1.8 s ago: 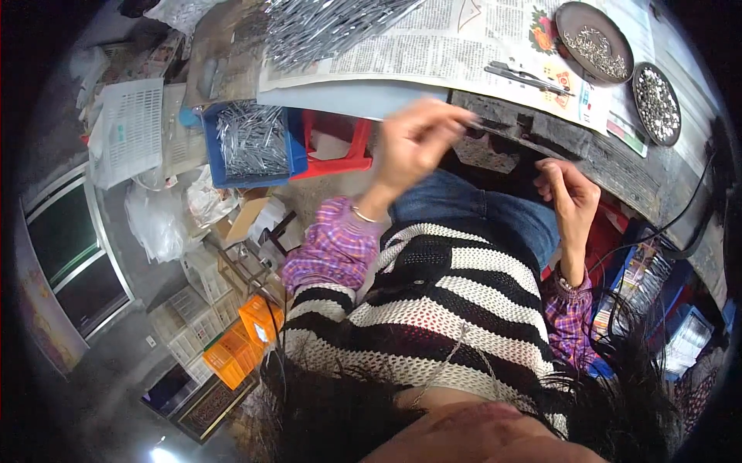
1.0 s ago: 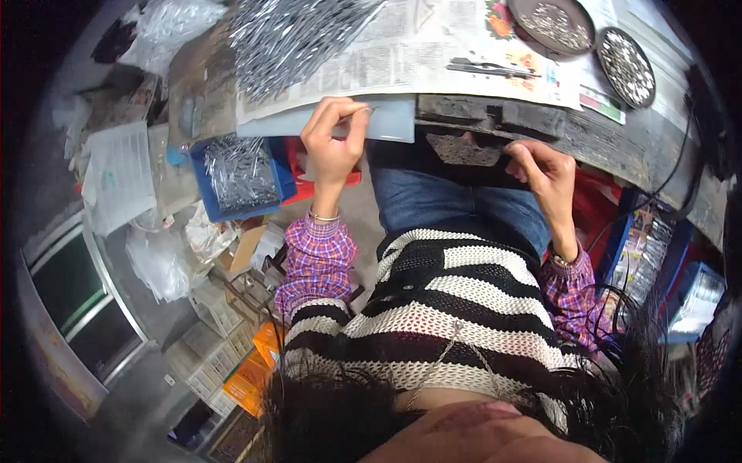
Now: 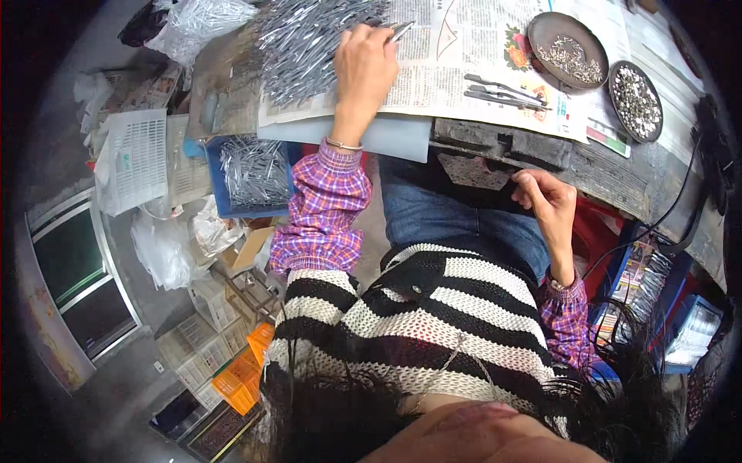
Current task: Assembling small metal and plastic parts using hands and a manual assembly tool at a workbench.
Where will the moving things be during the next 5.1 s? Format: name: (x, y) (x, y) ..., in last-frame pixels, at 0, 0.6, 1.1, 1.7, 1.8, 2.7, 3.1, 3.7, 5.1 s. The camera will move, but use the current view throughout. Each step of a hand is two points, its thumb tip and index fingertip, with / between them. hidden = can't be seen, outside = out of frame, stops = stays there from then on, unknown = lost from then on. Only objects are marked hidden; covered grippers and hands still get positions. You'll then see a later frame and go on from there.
metal tweezers: (398, 32) (411, 52) (549, 174) (555, 170) (554, 172) (551, 178) (548, 182) (539, 183) (534, 165)
left hand: (394, 44)/(393, 36) (402, 57)/(403, 53) (539, 165)/(551, 163) (574, 67)/(582, 58) (573, 66)/(578, 58) (558, 74)/(563, 72) (545, 156)/(551, 150) (538, 154)/(546, 150) (530, 146)/(533, 139)
right hand: (523, 176)/(516, 177) (523, 179)/(516, 180) (528, 179)/(534, 156) (548, 187)/(541, 166) (548, 188)/(540, 167) (553, 183)/(537, 164) (547, 184)/(530, 165) (535, 186)/(524, 166) (566, 180)/(570, 162)

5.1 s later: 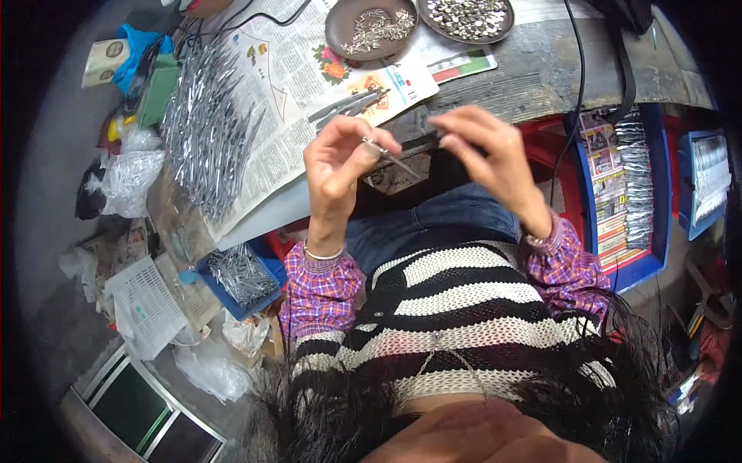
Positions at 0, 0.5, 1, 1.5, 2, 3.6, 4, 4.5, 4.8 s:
metal tweezers: (391, 157) (386, 155) (397, 146) (401, 136) (415, 145) (433, 143) (428, 151) (419, 151) (419, 152)
left hand: (374, 146)/(376, 136) (382, 156)/(381, 145) (391, 154)/(391, 143) (400, 149)/(396, 131) (407, 162)/(407, 142) stops
right hand: (447, 140)/(437, 122) (525, 35)/(500, 11) (514, 43)/(498, 23) (463, 108)/(451, 97) (420, 148)/(415, 143) (432, 138)/(429, 146) (435, 133)/(432, 129) (426, 144)/(424, 135) (426, 152)/(428, 147)

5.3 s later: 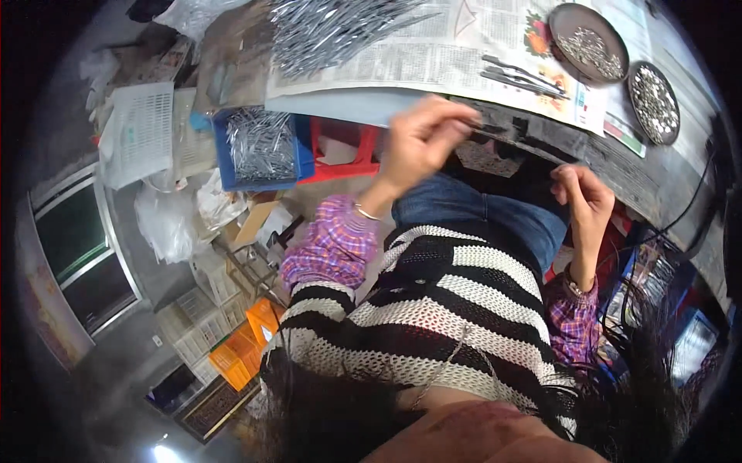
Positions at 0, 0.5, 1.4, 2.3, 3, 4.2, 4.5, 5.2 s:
metal tweezers: (473, 126) (487, 132) (512, 144) (548, 84) (527, 71) hidden hidden hidden
metal tweezers: hidden hidden hidden hidden (339, 49) (586, 165) (586, 169) (579, 154)
left hand: (463, 126)/(470, 117) (381, 102)/(377, 104) (503, 156)/(514, 137) (541, 82)/(549, 74) (335, 54)/(331, 46) (580, 46)/(588, 41) (584, 39)/(585, 38) (568, 148)/(573, 144)
right hand: (565, 169)/(556, 172) (566, 162)/(557, 164) (528, 164)/(530, 150) (545, 171)/(541, 165) (552, 166)/(548, 161) (584, 177)/(568, 156) (587, 175)/(573, 150) (576, 171)/(572, 149)

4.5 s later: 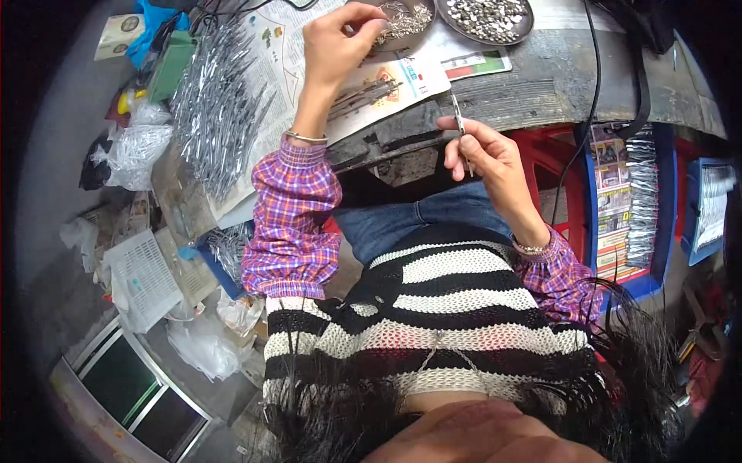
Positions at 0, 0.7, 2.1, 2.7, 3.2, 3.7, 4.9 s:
metal tweezers: (461, 131) (441, 126) (432, 150) (428, 147) (393, 135) (404, 142) (428, 130)
left hand: (381, 21)/(384, 18) (421, 131)/(422, 125) (422, 146)/(412, 125) (420, 144)/(422, 132) (387, 140)/(393, 134) (402, 142)/(401, 132) (418, 144)/(421, 124)
right hand: (463, 137)/(441, 124) (452, 141)/(440, 123) (442, 162)/(430, 141) (441, 161)/(428, 142) (518, 71)/(508, 50) (514, 49)/(504, 33) (440, 128)/(434, 123)

